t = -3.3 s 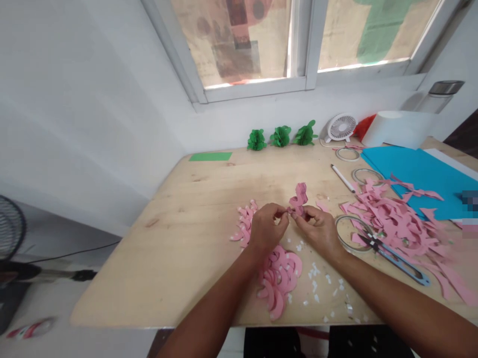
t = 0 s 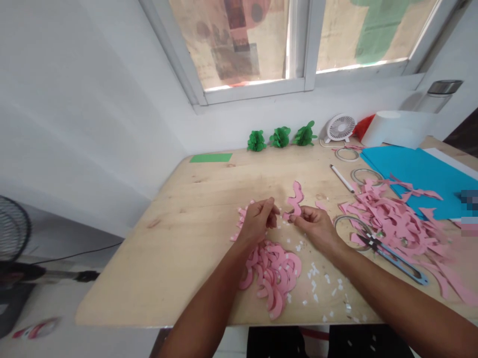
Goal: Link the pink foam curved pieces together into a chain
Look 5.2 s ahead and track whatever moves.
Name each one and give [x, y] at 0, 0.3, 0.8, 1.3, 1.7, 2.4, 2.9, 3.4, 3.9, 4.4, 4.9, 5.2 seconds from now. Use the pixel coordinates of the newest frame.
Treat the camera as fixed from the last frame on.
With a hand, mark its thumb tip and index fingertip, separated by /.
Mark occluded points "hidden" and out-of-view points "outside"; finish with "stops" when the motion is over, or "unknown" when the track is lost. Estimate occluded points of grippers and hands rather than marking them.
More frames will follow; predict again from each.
pink foam chain of linked curves: [295, 202] [293, 203] [287, 209] [287, 207] [290, 208] [298, 202] [298, 207] [299, 211] [295, 216] [291, 218] [290, 216] [289, 221]
pink foam curved piece: hidden hidden hidden hidden hidden hidden [279, 254] [286, 230] [286, 228] [280, 233] [281, 232] [283, 230]
left hand: [276, 203]/[279, 213] [271, 204]/[275, 204] [283, 208]/[285, 207] [282, 211]/[283, 211] [284, 211]/[285, 210] [280, 228]/[283, 225] [275, 258]/[282, 259] [283, 245]/[278, 240] [284, 237]/[281, 221] [283, 235]/[277, 235] [286, 238]/[279, 228] [285, 231]/[276, 230]
right hand: [291, 218]/[294, 224] [290, 218]/[299, 227] [283, 226]/[290, 231] [286, 222]/[295, 230] [288, 220]/[298, 227] [298, 211]/[296, 214] [301, 217]/[298, 218] [301, 222]/[304, 230] [297, 227]/[298, 233] [295, 230]/[293, 233] [293, 231]/[292, 234] [293, 234]/[294, 239]

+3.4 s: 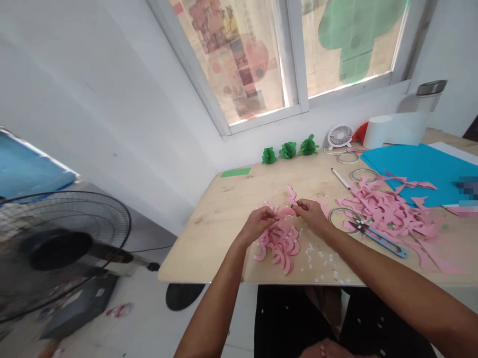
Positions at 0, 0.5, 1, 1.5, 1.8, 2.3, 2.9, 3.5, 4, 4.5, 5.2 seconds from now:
pink foam chain of linked curves: [291, 200] [287, 203] [285, 205] [285, 204] [283, 207] [281, 211] stops
pink foam curved piece: [281, 213] [279, 210] [274, 213] [275, 211] [276, 210] [275, 205] stops
left hand: [279, 222]/[276, 220] [277, 215]/[277, 206] [275, 212]/[273, 215] [277, 214]/[275, 211] [275, 209]/[272, 211] [276, 205]/[274, 207] stops
right hand: [293, 208]/[296, 214] [289, 210]/[291, 215] [288, 213]/[288, 216] [287, 213]/[287, 217] [285, 215]/[288, 220] [285, 219]/[286, 224] [284, 220]/[286, 226] [283, 221]/[286, 226] [283, 222]/[283, 226] stops

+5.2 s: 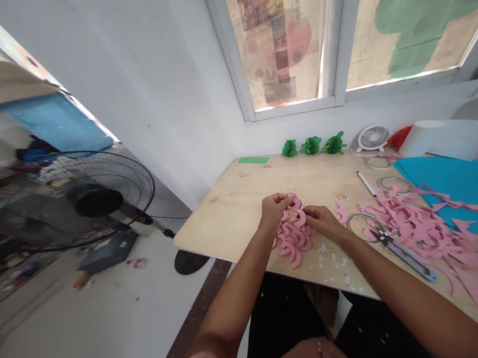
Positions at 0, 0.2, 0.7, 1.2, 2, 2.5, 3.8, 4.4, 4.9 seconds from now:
right hand: [300, 218]/[297, 221] [298, 219]/[296, 221] [299, 219]/[298, 222] [300, 219]/[299, 222] [300, 220]/[298, 222] [300, 217]/[299, 222] [301, 212]/[305, 223] stops

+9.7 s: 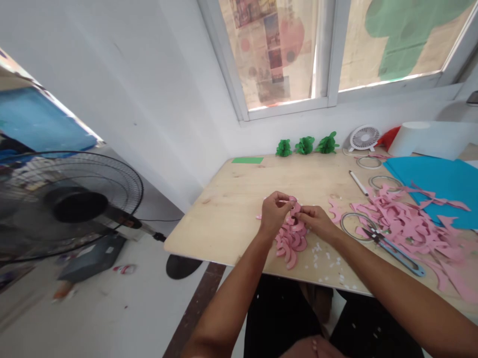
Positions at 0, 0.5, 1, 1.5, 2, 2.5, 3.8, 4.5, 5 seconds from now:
pink foam chain of linked curves: [296, 213] [296, 212] [294, 214] [292, 215] [295, 217] [298, 215] [306, 197] [303, 198] [302, 198]
left hand: [296, 203]/[291, 201] [296, 205]/[288, 203] [291, 203]/[286, 201] [291, 205]/[283, 197] [293, 205]/[285, 199] [290, 199]/[290, 196] [303, 199]/[303, 198] [301, 198]/[299, 201] [299, 197]/[301, 203]
right hand: [295, 215]/[294, 222] [295, 217]/[292, 223] [293, 220]/[293, 227] [292, 221]/[294, 227] [294, 214]/[301, 224] [296, 211]/[300, 222] [308, 194]/[308, 206] [306, 196]/[301, 205] [304, 196]/[298, 203]

